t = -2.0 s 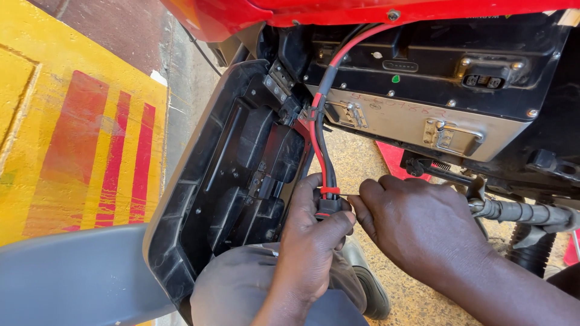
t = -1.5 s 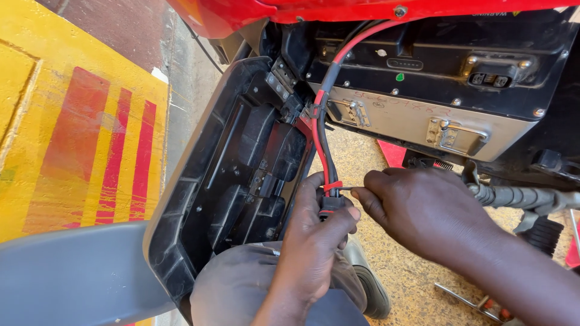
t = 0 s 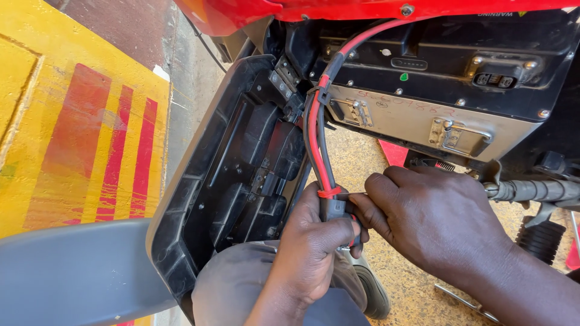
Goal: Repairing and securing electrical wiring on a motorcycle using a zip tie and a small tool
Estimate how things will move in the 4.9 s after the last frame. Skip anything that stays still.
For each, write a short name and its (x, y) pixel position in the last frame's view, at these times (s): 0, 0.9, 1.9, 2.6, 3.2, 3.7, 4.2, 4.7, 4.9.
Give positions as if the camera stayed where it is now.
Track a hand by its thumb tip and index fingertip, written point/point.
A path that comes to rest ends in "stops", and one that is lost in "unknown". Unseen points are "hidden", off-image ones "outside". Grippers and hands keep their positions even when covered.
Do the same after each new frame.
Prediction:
red and black power cable with plug: (316, 149) (337, 137) (352, 119) (352, 131) (358, 130) (362, 125) (361, 126) (346, 135) (326, 132)
red plastic cable clip: (329, 192) (335, 183) (355, 162) (351, 177) (355, 175) (356, 168) (356, 166) (344, 175) (327, 168)
small thin metal pick tool: (353, 194) (362, 189) (381, 160) (373, 182) (375, 181) (374, 174) (376, 169) (369, 183) (367, 189)
left hand: (356, 226)/(347, 199) (365, 206)/(353, 194) (382, 202)/(357, 188) (373, 203)/(356, 203) (374, 198)/(356, 192) (372, 194)/(354, 188) (378, 202)/(359, 187) (343, 192)/(347, 183) (339, 188)/(336, 177)
right hand: (355, 200)/(389, 204) (368, 200)/(395, 205) (384, 166)/(412, 170) (383, 193)/(412, 199) (382, 190)/(415, 202) (370, 181)/(392, 209) (377, 175)/(420, 198) (379, 189)/(406, 210) (377, 195)/(404, 215)

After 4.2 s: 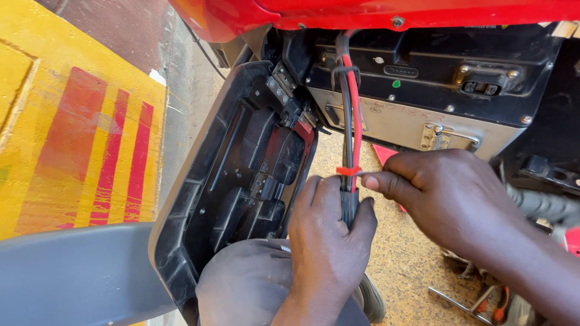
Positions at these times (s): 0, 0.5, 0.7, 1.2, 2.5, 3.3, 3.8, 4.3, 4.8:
red and black power cable with plug: (353, 131) (338, 140) (319, 137) (303, 145) (314, 147) (317, 147) (318, 149) (320, 150) (309, 149)
red plastic cable clip: (348, 170) (336, 178) (321, 173) (308, 176) (324, 185) (330, 181) (330, 186) (336, 185) (321, 185)
small thin metal pick tool: (368, 173) (360, 186) (359, 193) (355, 191) (348, 192) (356, 183) (353, 193) (356, 188) (355, 185)
left hand: (370, 205)/(351, 190) (336, 195)/(340, 187) (332, 192)/(330, 181) (314, 189)/(311, 180) (318, 191)/(329, 203) (322, 188)/(334, 199) (317, 189)/(342, 200) (324, 192)/(352, 207) (329, 198)/(337, 199)
right hand: (369, 179)/(410, 202) (370, 192)/(397, 213) (368, 198)/(395, 218) (360, 199)/(385, 207) (351, 201)/(375, 208) (357, 188)/(390, 199) (354, 201)/(387, 211) (356, 194)/(387, 205) (357, 190)/(394, 207)

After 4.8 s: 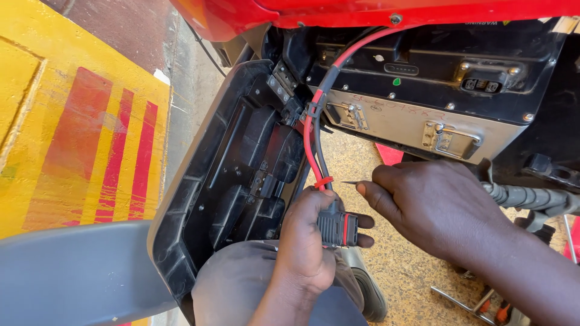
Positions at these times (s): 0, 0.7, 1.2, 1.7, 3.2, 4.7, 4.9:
red and black power cable with plug: (312, 147) (318, 149) (321, 148) (324, 142) (326, 146) (338, 142) (340, 140)
red plastic cable clip: (324, 182) (328, 183) (332, 182) (326, 175) (337, 179) stops
small thin metal pick tool: (357, 183) (352, 188) (354, 181) (360, 180) (360, 184) (370, 185) (363, 183)
left hand: (331, 195)/(339, 197) (323, 194)/(351, 200) (332, 198)/(353, 209) (334, 193)/(348, 176) (346, 195)/(363, 197) (360, 214)/(367, 180) (362, 210)/(368, 176)
right hand: (359, 187)/(396, 205) (353, 195)/(387, 205) (356, 187)/(388, 194) (365, 188)/(397, 198) (363, 193)/(396, 200) (379, 191)/(404, 204) (366, 192)/(399, 200)

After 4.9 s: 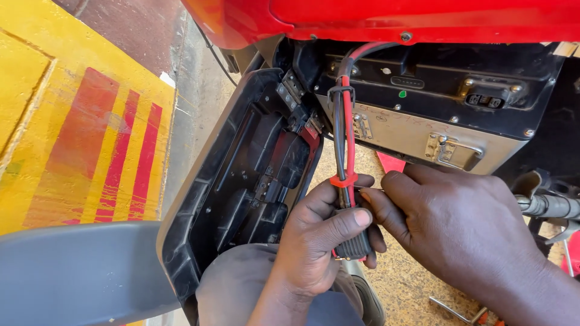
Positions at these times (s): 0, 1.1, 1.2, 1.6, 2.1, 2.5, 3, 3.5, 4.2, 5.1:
red and black power cable with plug: (345, 147) (368, 143) (371, 142) (368, 145) (356, 148) (360, 144) (321, 146) (327, 152) (338, 156) (325, 157)
red plastic cable clip: (343, 180) (367, 172) (369, 171) (367, 172) (354, 177) (358, 169) (323, 167) (331, 179) (345, 182) (329, 178)
small thin metal pick tool: (366, 188) (378, 179) (382, 177) (382, 177) (377, 185) (380, 171) (389, 168) (368, 189) (367, 186) (360, 192)
left hand: (366, 215)/(372, 182) (369, 189)/(373, 209) (369, 190)/(373, 209) (371, 195)/(382, 200) (366, 190)/(361, 204) (366, 191)/(353, 193) (345, 189)/(337, 185) (336, 196)/(350, 194) (353, 196)/(354, 193) (344, 192)/(348, 197)
right hand: (370, 198)/(401, 207) (386, 185)/(417, 199) (386, 181)/(414, 193) (385, 181)/(415, 194) (389, 188)/(415, 203) (383, 177)/(410, 189) (398, 177)/(425, 183) (377, 196)/(401, 205) (372, 190)/(397, 199) (366, 200)/(394, 210)

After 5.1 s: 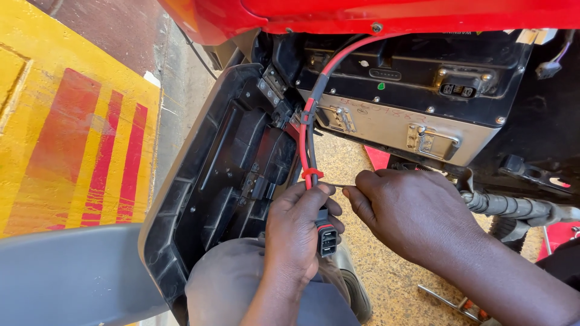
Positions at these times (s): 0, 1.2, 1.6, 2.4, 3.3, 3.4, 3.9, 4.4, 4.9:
red and black power cable with plug: (306, 152) (318, 159) (307, 150) (320, 150) (323, 145) (326, 140) (353, 126) (358, 119) (329, 140)
red plastic cable clip: (312, 173) (327, 179) (315, 170) (327, 169) (322, 164) (326, 160) (349, 145) (357, 134) (331, 157)
small thin metal pick tool: (343, 186) (344, 179) (350, 174) (347, 168) (354, 173) (356, 174) (372, 149) (380, 136) (360, 165)
left hand: (326, 186)/(331, 191) (346, 205)/(347, 208) (336, 192)/(338, 192) (342, 204)/(347, 200) (337, 186)/(346, 174) (340, 182)/(348, 186) (357, 174)/(346, 152) (361, 175)/(349, 151) (341, 175)/(344, 180)
right hand: (348, 193)/(376, 202) (345, 183)/(370, 195) (351, 180)/(376, 190) (348, 171)/(373, 177) (360, 177)/(391, 192) (363, 175)/(392, 191) (373, 153)/(405, 167) (382, 142)/(411, 153) (365, 172)/(397, 181)

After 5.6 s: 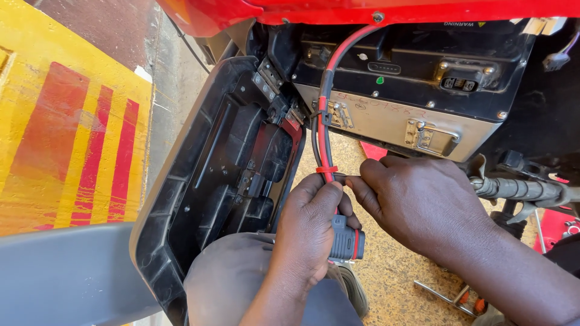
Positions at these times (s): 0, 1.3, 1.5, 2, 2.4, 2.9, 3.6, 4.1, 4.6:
red and black power cable with plug: (322, 149) (308, 150) (315, 153) (325, 156) (322, 155) (314, 150) (325, 151) (321, 141) (357, 118)
red plastic cable clip: (326, 169) (311, 164) (319, 167) (331, 173) (329, 168) (319, 168) (328, 167) (319, 156) (355, 132)
small thin metal pick tool: (350, 176) (349, 176) (347, 176) (347, 177) (346, 169) (346, 171) (350, 164) (360, 160) (378, 141)
left hand: (338, 186)/(348, 184) (312, 181)/(319, 178) (313, 187)/(324, 187) (325, 192)/(337, 196) (327, 189)/(341, 191) (340, 186)/(337, 186) (330, 189)/(350, 191) (332, 177)/(335, 173) (358, 159)/(353, 174)
right hand: (351, 181)/(382, 189) (347, 181)/(381, 189) (348, 182)/(379, 191) (351, 180)/(377, 188) (345, 173)/(372, 182) (355, 175)/(386, 184) (353, 168)/(378, 167) (368, 164)/(399, 185) (381, 143)/(415, 163)

